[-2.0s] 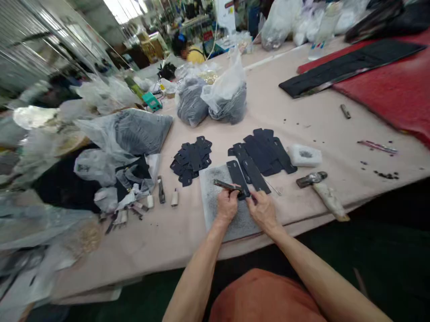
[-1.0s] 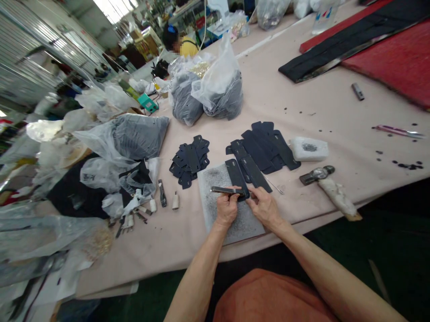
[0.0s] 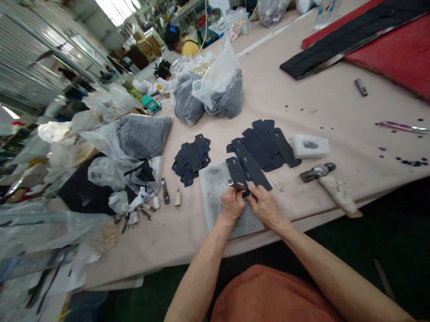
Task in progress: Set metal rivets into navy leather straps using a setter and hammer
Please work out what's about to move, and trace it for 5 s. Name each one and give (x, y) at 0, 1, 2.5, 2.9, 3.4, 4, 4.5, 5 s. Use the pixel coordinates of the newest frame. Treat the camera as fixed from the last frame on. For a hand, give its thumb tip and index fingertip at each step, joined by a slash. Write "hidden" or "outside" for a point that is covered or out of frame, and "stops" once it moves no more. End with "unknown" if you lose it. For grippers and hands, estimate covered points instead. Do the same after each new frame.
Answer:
metal setter punch: (236, 185) (242, 181) (244, 188) (241, 182) (230, 182) (219, 179) (212, 189) (213, 188)
hammer with wrapped handle: (332, 185) (325, 190) (260, 191) (311, 180) (316, 186) stops
navy leather strap: (237, 175) (236, 175) (236, 175) (236, 175) (237, 175) (239, 178) (224, 155) (256, 155)
left hand: (240, 191)/(244, 187) (241, 191)/(245, 188) (242, 191)/(245, 189) (241, 191)/(244, 188) (236, 188)/(240, 185) (231, 183)/(233, 182) (220, 191)/(222, 191) (221, 191)/(223, 190)
right hand: (249, 197)/(246, 189) (321, 204)/(325, 197) (279, 205)/(256, 181) (314, 191)/(315, 180) (250, 188)/(246, 185) (247, 194)/(247, 189) (234, 169)/(231, 169) (260, 178)/(264, 173)

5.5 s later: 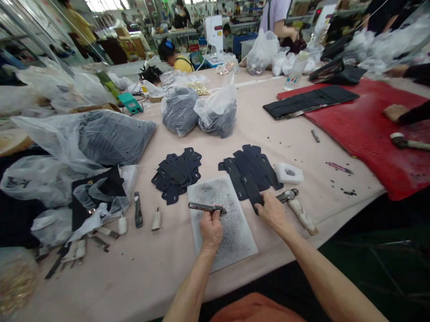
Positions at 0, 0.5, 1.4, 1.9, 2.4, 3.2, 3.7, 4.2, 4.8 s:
metal setter punch: (206, 207) (205, 208) (206, 207) (207, 210) (220, 198) (226, 204) (227, 202) (230, 200) (235, 198)
navy leather strap: (252, 191) (251, 204) (242, 229) (242, 228) (244, 231) stops
left hand: (217, 210)/(217, 207) (216, 209)/(216, 208) (217, 209)/(218, 210) (217, 214)/(219, 214) (230, 204)/(232, 203) (234, 206)/(238, 203) stops
right hand: (258, 203)/(260, 198) (255, 213)/(259, 215) (245, 200)/(245, 200) (256, 233)/(261, 245) (247, 228)/(247, 217) (245, 222)/(243, 209) (244, 221)/(242, 210) (244, 222)/(241, 210) (295, 214)/(299, 203)

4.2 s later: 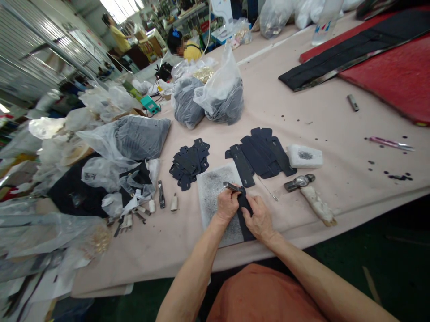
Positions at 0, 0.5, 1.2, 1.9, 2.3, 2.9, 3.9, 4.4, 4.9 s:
metal setter punch: (232, 187) (237, 185) (240, 183) (240, 190) (240, 188) (237, 184) (225, 187) stops
hammer with wrapped handle: (312, 195) (308, 195) (296, 159) (267, 177) (255, 184) (304, 184) (307, 188) stops
navy leather strap: (245, 216) (246, 217) (246, 217) (246, 217) (246, 217) (246, 217) (246, 215) (252, 215) (254, 215)
right hand: (246, 208)/(244, 196) (305, 203)/(312, 190) (283, 193)/(284, 174) unknown

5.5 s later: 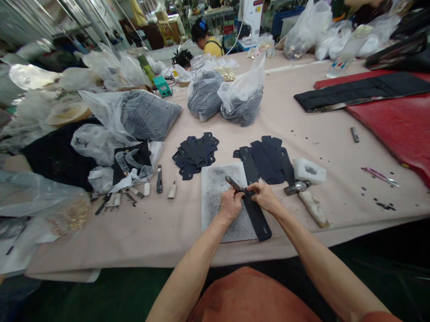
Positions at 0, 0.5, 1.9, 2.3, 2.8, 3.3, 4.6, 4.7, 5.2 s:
navy leather strap: (257, 216) (257, 215) (243, 191) (244, 189) (239, 185) stops
right hand: (254, 199)/(247, 191) (256, 205)/(254, 207) (250, 190)/(249, 192) (251, 194)/(250, 196) (251, 194)/(249, 195) (251, 195)/(249, 193) (252, 204)/(248, 192) stops

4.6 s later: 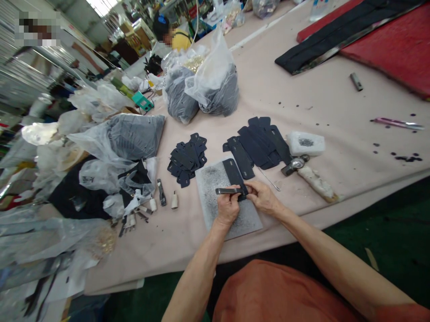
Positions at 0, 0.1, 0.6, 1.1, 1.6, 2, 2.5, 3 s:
right hand: (250, 196)/(242, 185) (249, 196)/(242, 185) (247, 196)/(241, 186) (247, 196)/(241, 186) (247, 196)/(240, 187) (247, 195)/(240, 187) (251, 196)/(244, 186) (309, 191)/(315, 181)

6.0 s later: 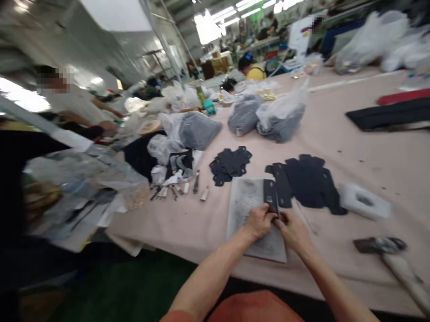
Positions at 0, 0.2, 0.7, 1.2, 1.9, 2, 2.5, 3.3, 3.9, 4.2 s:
metal setter punch: (271, 208) (271, 205) (256, 199) (265, 198) (263, 200) (263, 200) (273, 200) (272, 201) (269, 200) (265, 201)
navy leather strap: (271, 199) (273, 198) (271, 202) (274, 205) (275, 205) (276, 206) (282, 208) stops
left hand: (277, 215)/(280, 216) (274, 213)/(278, 211) (266, 206)/(268, 206) (270, 208)/(273, 207) (270, 209)/(272, 208) (269, 209)/(272, 208) (278, 210)/(280, 210) (278, 210)/(280, 209) (275, 210)/(279, 208) (273, 210)/(277, 208)
right hand: (278, 219)/(278, 216) (282, 220)/(282, 219) (285, 223)/(286, 225) (284, 224)/(280, 215) (289, 229)/(287, 220) (284, 226)/(285, 217) (292, 229)/(289, 216) (337, 277)/(332, 278) (323, 238)/(318, 232) (285, 213)/(284, 212)

